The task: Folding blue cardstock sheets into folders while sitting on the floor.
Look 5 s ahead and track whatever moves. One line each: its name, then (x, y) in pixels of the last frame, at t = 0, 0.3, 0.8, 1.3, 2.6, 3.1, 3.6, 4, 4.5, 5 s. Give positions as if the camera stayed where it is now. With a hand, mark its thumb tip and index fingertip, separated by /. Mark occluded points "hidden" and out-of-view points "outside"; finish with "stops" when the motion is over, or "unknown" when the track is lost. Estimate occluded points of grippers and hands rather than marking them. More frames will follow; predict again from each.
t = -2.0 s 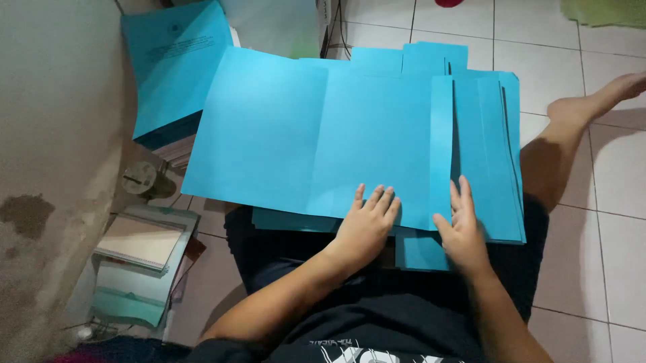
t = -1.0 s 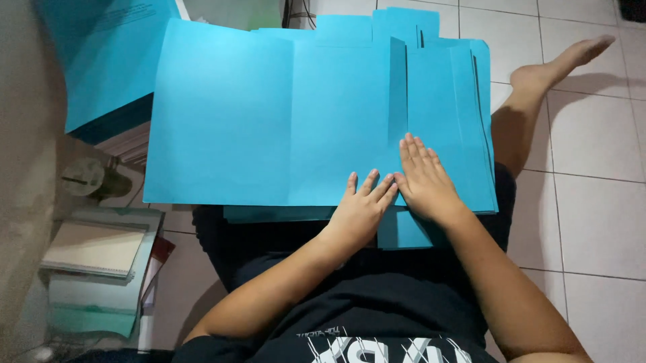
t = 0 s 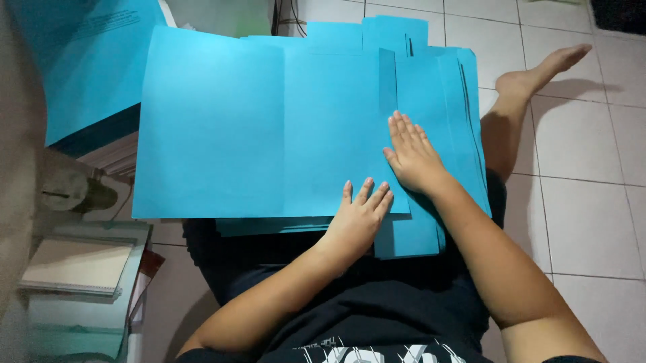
blue cardstock folder sheet: (283, 131) (284, 131) (283, 132) (285, 130) (350, 138) (349, 143) (343, 143) (342, 144) (357, 142) (348, 144)
left hand: (373, 221)/(393, 194) (372, 218)/(392, 193) (370, 219)/(391, 190) (371, 218)/(390, 187) (262, 131)/(255, 117) (344, 180)/(325, 143) (309, 137)/(283, 109) (298, 136)/(280, 109) (306, 137)/(277, 111) (302, 136)/(282, 108)
right hand: (385, 151)/(391, 121) (376, 85)/(383, 58) (382, 150)/(391, 121) (377, 78)/(387, 51) (422, 135)/(436, 106) (364, 161)/(362, 132) (344, 111)/(360, 81) (348, 101)/(356, 75) (404, 153)/(414, 122) (299, 125)/(289, 103)

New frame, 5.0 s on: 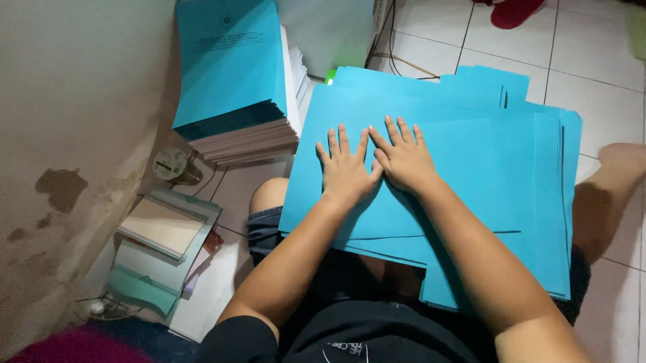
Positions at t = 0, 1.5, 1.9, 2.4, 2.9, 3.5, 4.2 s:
blue cardstock folder sheet: (419, 179) (425, 180) (416, 178) (421, 178) (429, 179) (426, 184) (447, 158)
left hand: (377, 162)/(364, 133) (368, 152)/(361, 128) (384, 218)/(365, 185) (353, 155)/(325, 133) (394, 163)/(392, 137) (373, 243)/(373, 207) (313, 233)/(312, 215)
right hand: (375, 152)/(370, 129) (448, 147)/(462, 122) (435, 213)/(468, 185) (461, 177)/(496, 153) (410, 153)/(417, 126) (479, 210)/(519, 194) (502, 207)/(518, 157)

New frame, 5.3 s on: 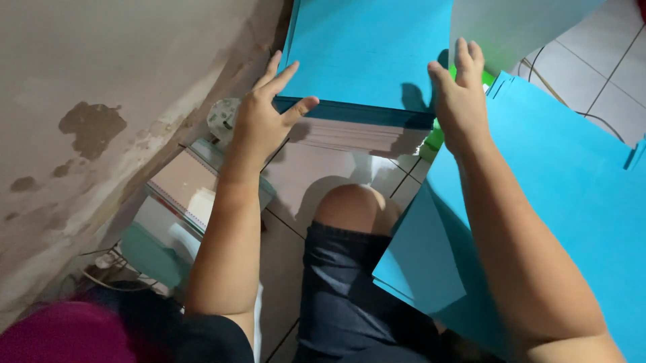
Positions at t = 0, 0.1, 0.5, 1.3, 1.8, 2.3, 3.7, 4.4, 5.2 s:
blue cardstock folder sheet: (368, 45) (365, 45) (362, 49) (435, 75) stops
blue cardstock folder sheet: (565, 207) (565, 207) (565, 207) (565, 207) (565, 207) (565, 207) (536, 253) (531, 239) (519, 235)
left hand: (315, 102)/(298, 63) (316, 100)/(296, 65) (315, 98)/(286, 59) (453, 247)/(459, 221) (501, 350)/(566, 343) outside/(588, 353) outside/(586, 337) outside (567, 355)/(597, 331)
right hand: (437, 61)/(462, 40) (427, 69)/(442, 48) (421, 71)/(433, 50) (510, 259)/(550, 187) outside outside outside outside (562, 346)/(599, 322)

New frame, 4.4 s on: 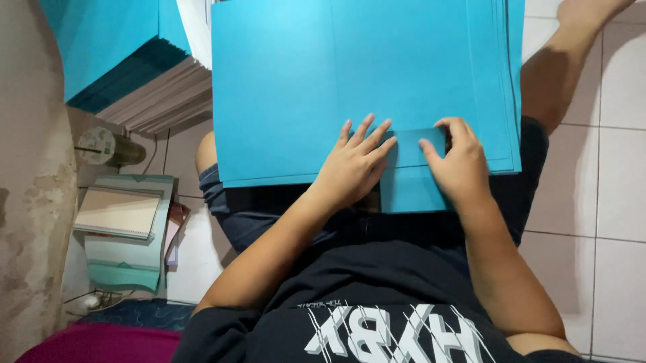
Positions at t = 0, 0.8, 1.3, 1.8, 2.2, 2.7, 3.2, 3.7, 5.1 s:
blue cardstock folder sheet: (358, 86) (353, 89) (352, 86) (349, 83) (356, 85) (276, 76) (273, 83) (275, 87) (279, 90)
left hand: (384, 163)/(396, 140) (375, 149)/(380, 117) (377, 150)/(381, 117) (389, 166)/(398, 141) (393, 166)/(398, 161) (347, 163)/(356, 142) (365, 168)/(386, 137) (369, 173)/(386, 146) (367, 179)/(385, 141)
right hand: (422, 145)/(437, 128) (379, 146)/(389, 110) (377, 138)/(390, 99) (474, 129)/(506, 99) (506, 139)/(520, 124) (413, 148)/(422, 93) (386, 139)/(387, 99) (386, 130)/(393, 92) (376, 27)/outside

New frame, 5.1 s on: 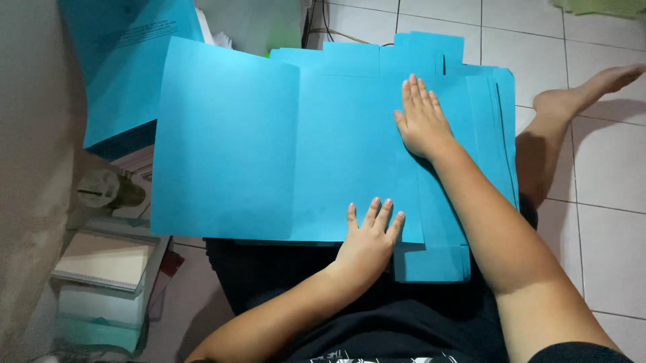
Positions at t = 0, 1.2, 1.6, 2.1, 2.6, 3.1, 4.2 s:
blue cardstock folder sheet: (296, 151) (386, 152) (374, 160) (378, 159) (366, 161) (376, 163) (379, 160)
left hand: (382, 247)/(402, 214) (292, 134)/(283, 118) (351, 187)/(331, 146) (337, 149)/(315, 122) (336, 148)/(315, 120) (356, 155)/(348, 126) (341, 174)/(315, 141)
right hand: (396, 112)/(407, 82) (474, 156)/(489, 129) (451, 158)/(463, 136) (398, 161)/(404, 127) (377, 118)/(388, 88) (406, 153)/(420, 122) (393, 177)/(401, 141)

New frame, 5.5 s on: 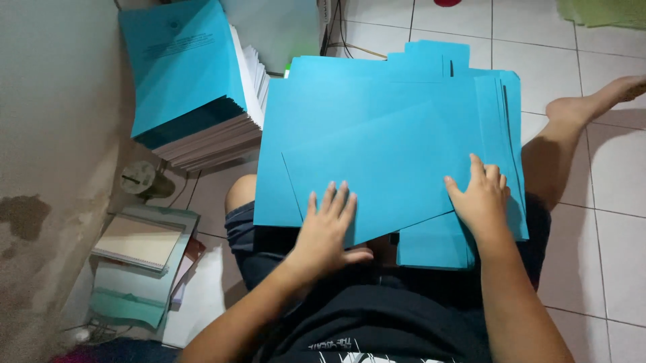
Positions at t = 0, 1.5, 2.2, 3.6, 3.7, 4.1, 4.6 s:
blue cardstock folder sheet: (373, 173) (159, 78) (163, 75) (193, 98) stops
blue cardstock folder sheet: (444, 227) (444, 227) (444, 227) (383, 153) stops
left hand: (369, 261)/(355, 198) (150, 121)/(130, 110) (157, 120)/(116, 111) (399, 246)/(399, 181) (400, 245)/(399, 180) (400, 243)/(399, 181) (403, 224)/(398, 180)
right hand: (447, 180)/(473, 159) (203, 97)/(219, 67) (202, 97)/(223, 56) (426, 262)/(425, 218) (428, 258)/(426, 218) (429, 264)/(425, 225) (450, 209)/(457, 187)

